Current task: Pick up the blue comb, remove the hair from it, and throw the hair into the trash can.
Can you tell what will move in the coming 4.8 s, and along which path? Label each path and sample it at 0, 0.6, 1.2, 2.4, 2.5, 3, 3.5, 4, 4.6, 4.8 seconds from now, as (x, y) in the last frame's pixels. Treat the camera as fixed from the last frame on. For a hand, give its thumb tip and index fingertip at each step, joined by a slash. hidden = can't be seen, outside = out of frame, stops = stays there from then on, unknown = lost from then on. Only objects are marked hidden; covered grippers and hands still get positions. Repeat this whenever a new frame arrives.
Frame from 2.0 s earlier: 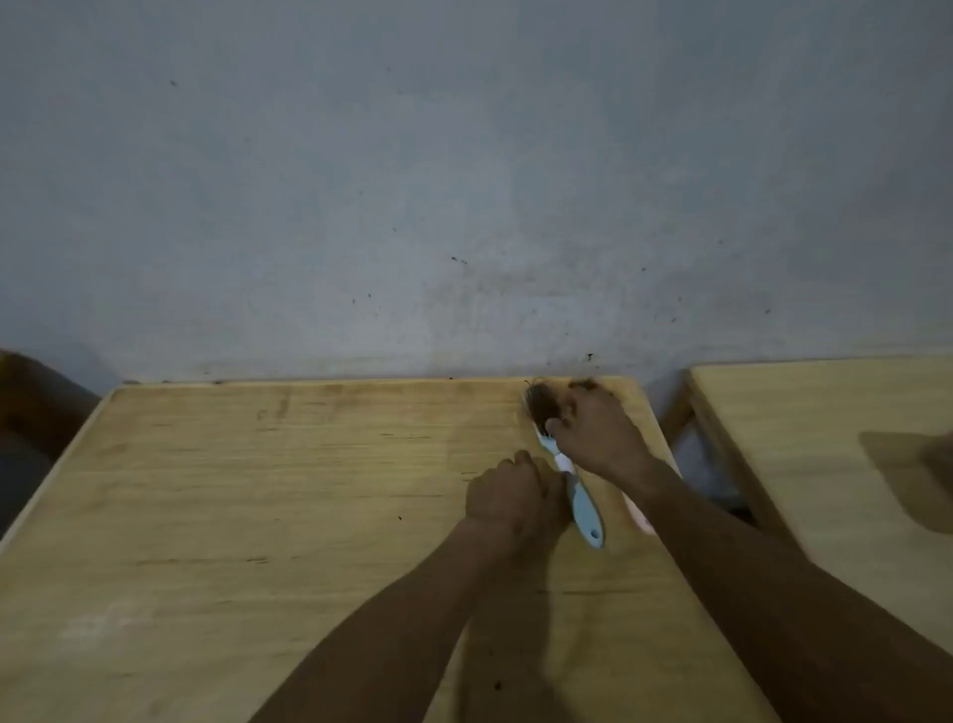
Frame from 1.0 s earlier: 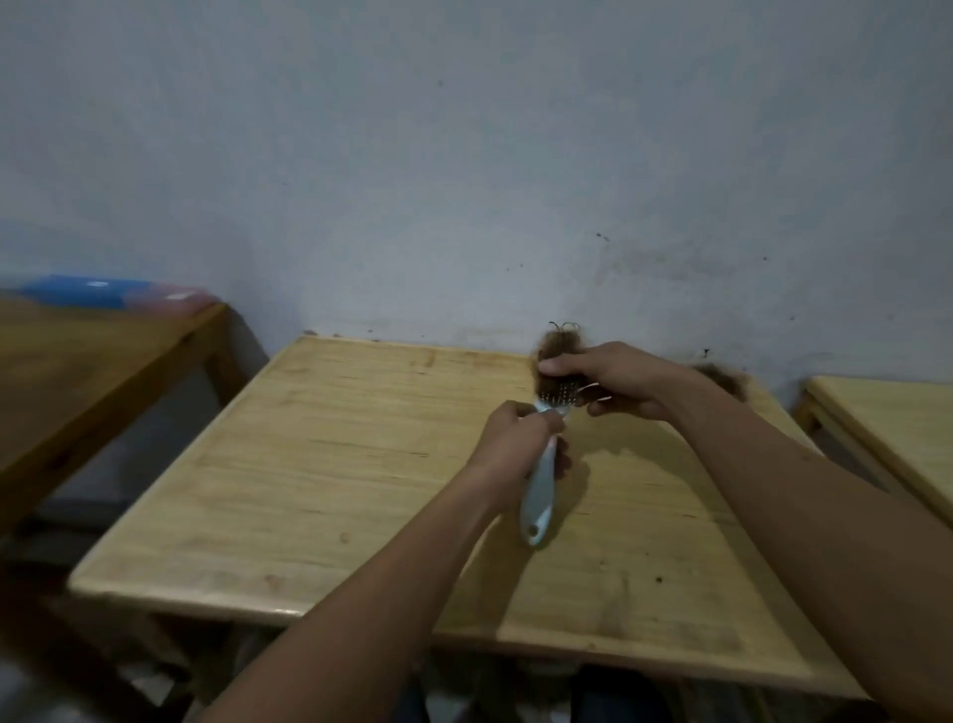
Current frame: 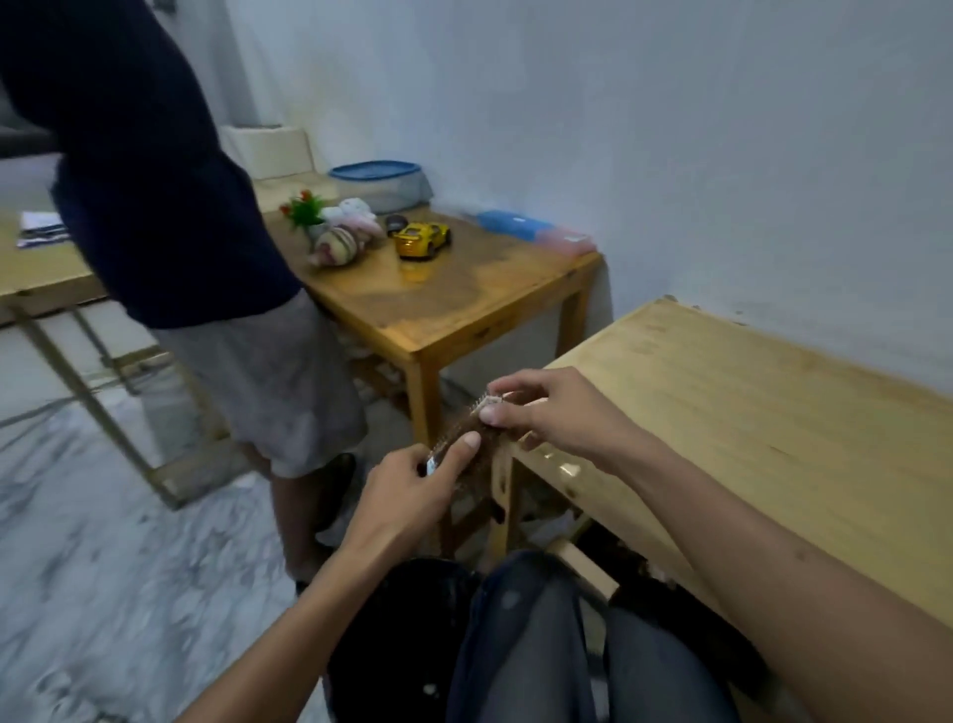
light blue hairbrush: (433, 464) (306, 598) (312, 692) (295, 649) (309, 642) (281, 642) (198, 636) (315, 596) stops
clump of brown hair: (471, 432) (346, 546) (347, 632) (338, 594) (347, 591) (342, 582) (381, 590) (366, 601) (387, 612) (377, 613)
left hand: (473, 429)/(439, 488) (342, 548)/(300, 625) (336, 637)/outside (320, 598)/(292, 673) (334, 593)/(307, 666) (302, 589)/(277, 667) (214, 582)/(203, 660) (337, 582)/(339, 603) (324, 599)/(332, 593) (322, 593)/(331, 590)
right hand: (484, 407)/(485, 390) (370, 501)/(375, 505) (417, 506)/(414, 535) (382, 546)/(391, 556) (361, 571)/(368, 584) (387, 555)/(390, 576) (401, 563)/(412, 586) (352, 569)/(354, 573) (357, 563)/(359, 557) (358, 569)/(365, 580)

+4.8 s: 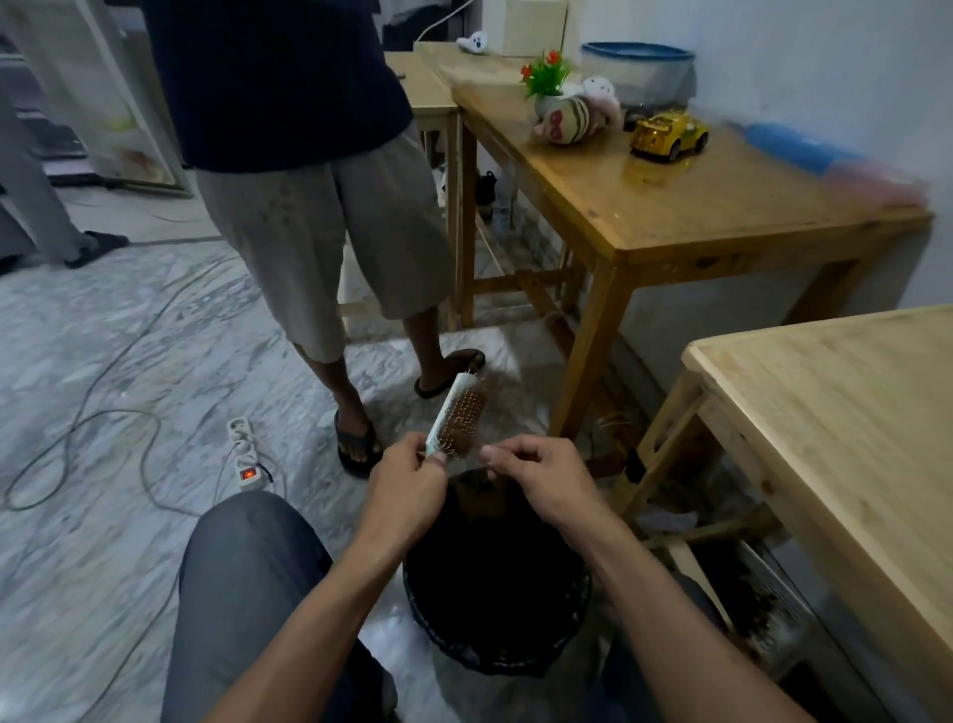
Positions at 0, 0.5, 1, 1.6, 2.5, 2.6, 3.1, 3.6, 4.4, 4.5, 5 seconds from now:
light blue hairbrush: (433, 449) (429, 447) (409, 427) (431, 424) (446, 440) (437, 435) (455, 439) (427, 445) (488, 431) (464, 415) (384, 399)
clump of brown hair: (484, 496) (499, 505) (522, 535) (503, 525) (483, 522) (480, 522) (481, 495) (472, 504) (499, 504) (502, 519) (483, 503)
left hand: (443, 450)/(452, 452) (433, 448)/(443, 447) (414, 435)/(425, 441) (442, 427)/(450, 431) (452, 441)/(465, 445) (446, 438)/(457, 442) (455, 439)/(474, 433) (425, 450)/(434, 457) (490, 435)/(514, 436) (466, 416)/(483, 424) (384, 400)/(389, 411)
right hand: (481, 447)/(483, 461) (502, 430)/(499, 444) (509, 473)/(509, 490) (506, 465)/(503, 471) (499, 453)/(504, 469) (503, 455)/(507, 471) (504, 431)/(501, 447) (510, 471)/(514, 494) (503, 441)/(492, 440) (513, 445)/(500, 462) (533, 501)/(523, 507)

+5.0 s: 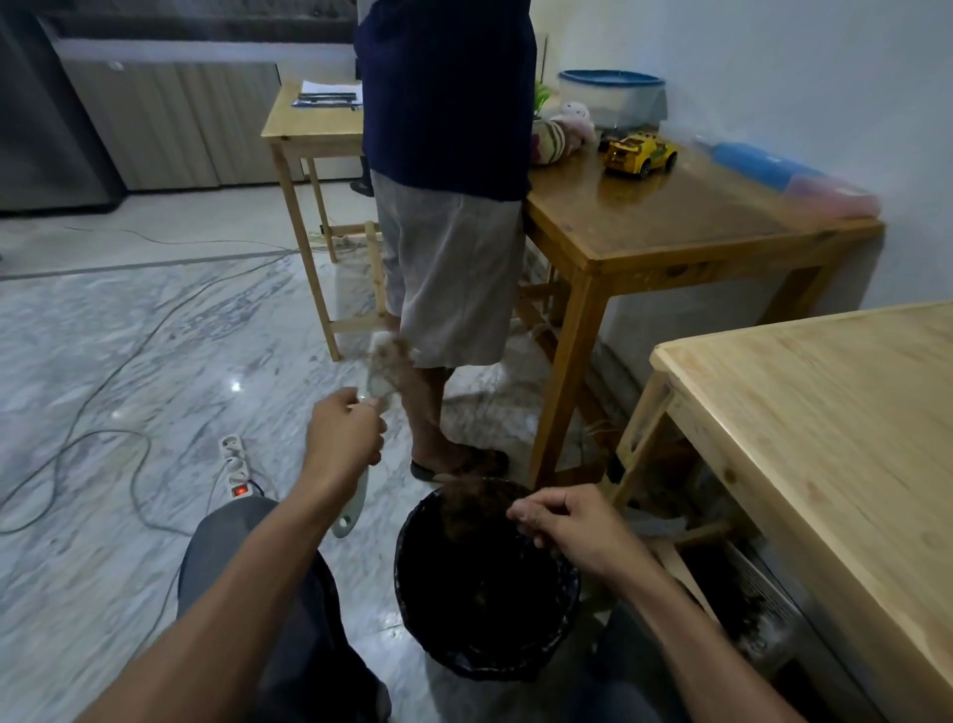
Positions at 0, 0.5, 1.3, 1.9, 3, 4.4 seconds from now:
light blue hairbrush: (372, 405) (419, 418) (431, 416) (463, 420) (391, 423) (456, 441)
clump of brown hair: (468, 504) (456, 500) (465, 500) (478, 485) (479, 507) hidden
left hand: (372, 407)/(376, 417) (420, 420)/(433, 427) (433, 416)/(450, 416) (464, 421)/(483, 413) (394, 435)/(396, 437) (449, 450)/(476, 411)
right hand: (515, 500)/(506, 507) (493, 440)/(481, 462) (512, 442)/(504, 460) (509, 423)/(498, 444) (508, 448)/(500, 469) (502, 417)/(498, 419)

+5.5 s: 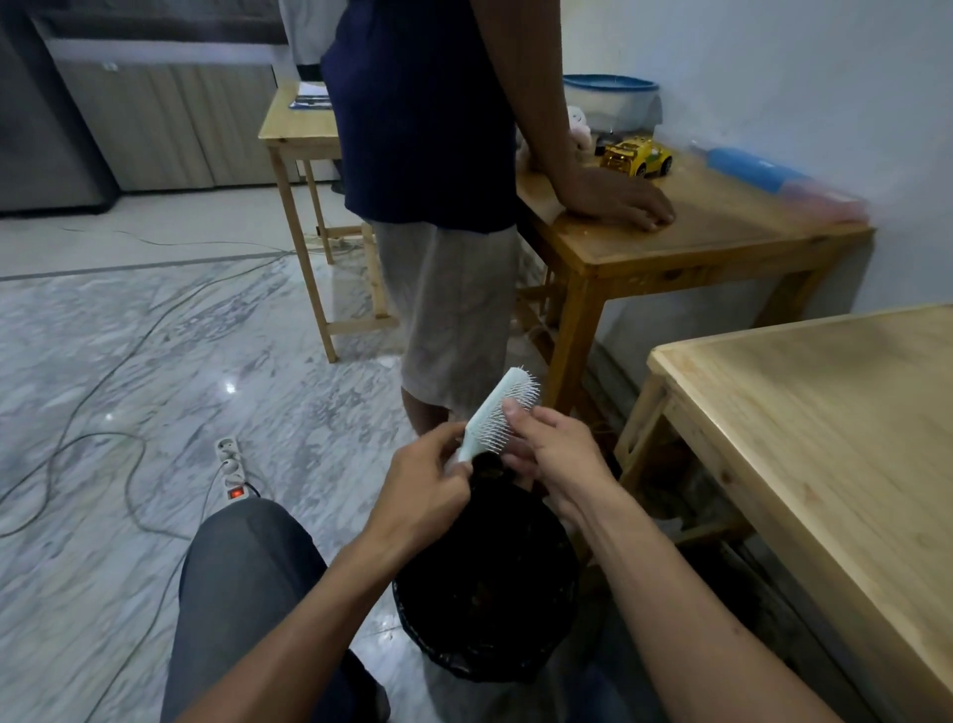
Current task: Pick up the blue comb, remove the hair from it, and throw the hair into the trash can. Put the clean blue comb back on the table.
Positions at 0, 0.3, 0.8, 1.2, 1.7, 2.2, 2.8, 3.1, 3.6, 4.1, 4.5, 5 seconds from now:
light blue hairbrush: (466, 453) (440, 456) (450, 463) (428, 471) (416, 450) (454, 446) (723, 362) outside outside outside outside outside
left hand: (461, 464)/(484, 430) (434, 468)/(455, 442) (446, 472)/(464, 444) (421, 475)/(442, 469) (410, 470)/(418, 456) (459, 467)/(479, 432) (740, 398)/(737, 351) outside outside outside outside unknown
right hand: (502, 402)/(498, 412) (519, 439)/(512, 448) (514, 417)/(525, 396) (492, 443)/(493, 451) (514, 503)/(480, 492) (498, 393)/(492, 395) (823, 307)/(803, 323) outside outside outside outside unknown

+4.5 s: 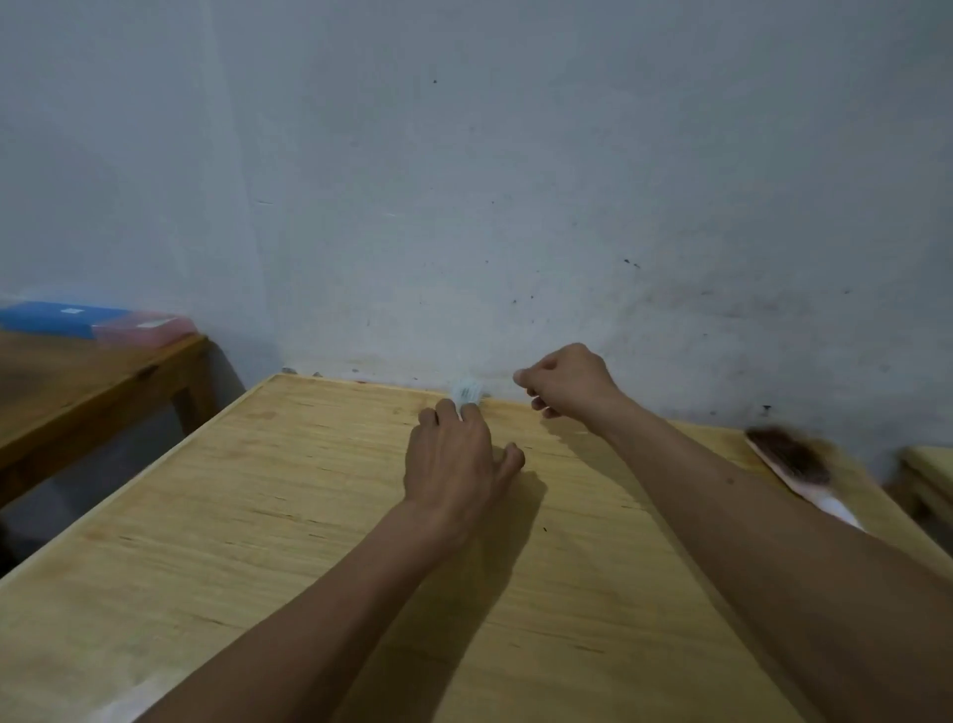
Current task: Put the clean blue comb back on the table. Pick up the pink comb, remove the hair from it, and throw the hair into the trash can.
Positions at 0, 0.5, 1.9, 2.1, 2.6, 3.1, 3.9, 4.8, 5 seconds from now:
light blue hairbrush: (465, 408) (447, 449) (447, 449) (447, 449) hidden hidden hidden hidden hidden
pink hairbrush: (823, 499) (823, 499) (144, 598) outside outside outside outside hidden hidden
clump of dark brown hair: (791, 453) (791, 453) (192, 526) outside outside outside outside outside outside
left hand: (514, 435)/(475, 425) (877, 536)/(789, 553) (106, 591)/(171, 628) outside outside outside outside unknown
right hand: (518, 372)/(526, 389) (749, 417)/(793, 409) (177, 531)/(251, 520) outside outside outside outside outside outside

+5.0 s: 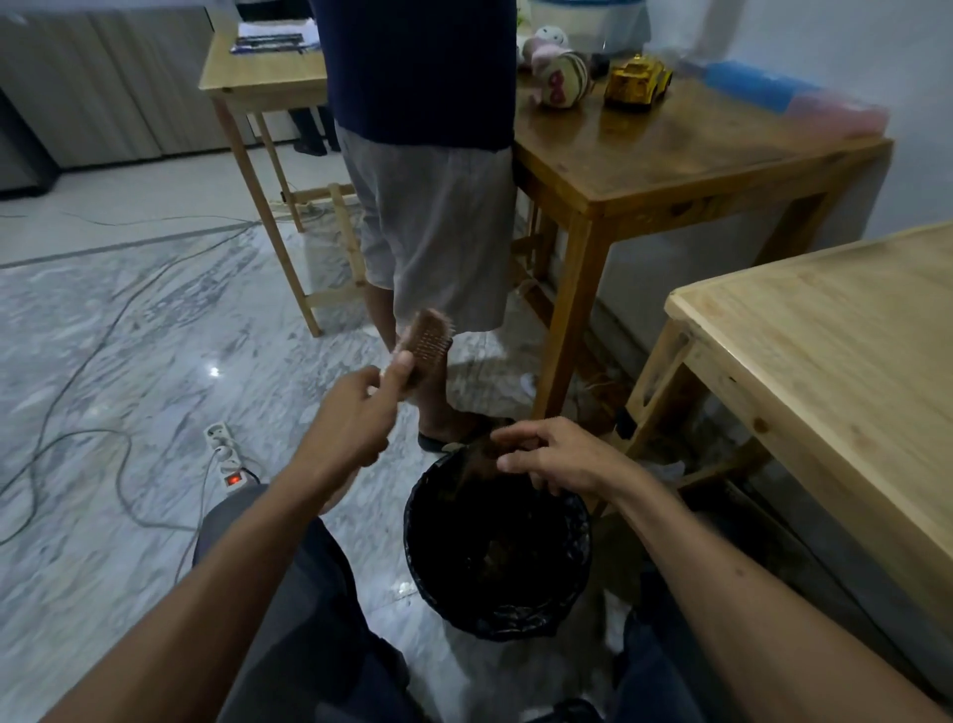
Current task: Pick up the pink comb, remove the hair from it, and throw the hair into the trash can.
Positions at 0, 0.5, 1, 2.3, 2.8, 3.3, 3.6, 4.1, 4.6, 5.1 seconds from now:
pink hairbrush: (390, 383) (409, 390) (440, 397) (430, 414) (423, 404) (433, 421) (431, 414) (385, 388) (438, 402) (394, 381)
clump of dark brown hair: (479, 459) (485, 473) (487, 435) (462, 364) (453, 355) (459, 371) (461, 373) (391, 347) (473, 359) (417, 337)
left hand: (403, 344)/(409, 389) (410, 374)/(428, 399) (441, 384)/(450, 417) (419, 377)/(439, 418) (416, 368)/(437, 406) (449, 416)/(448, 421) (445, 414)/(444, 424) (391, 391)/(394, 393) (453, 390)/(455, 407) (404, 377)/(402, 394)
right hand: (499, 458)/(488, 437) (502, 438)/(501, 447) (492, 382)/(490, 409) (501, 422)/(498, 435) (509, 418)/(510, 395) (492, 420)/(500, 434) (510, 439)/(527, 451) (514, 467)/(530, 477) (496, 410)/(506, 387) (512, 442)/(508, 457)

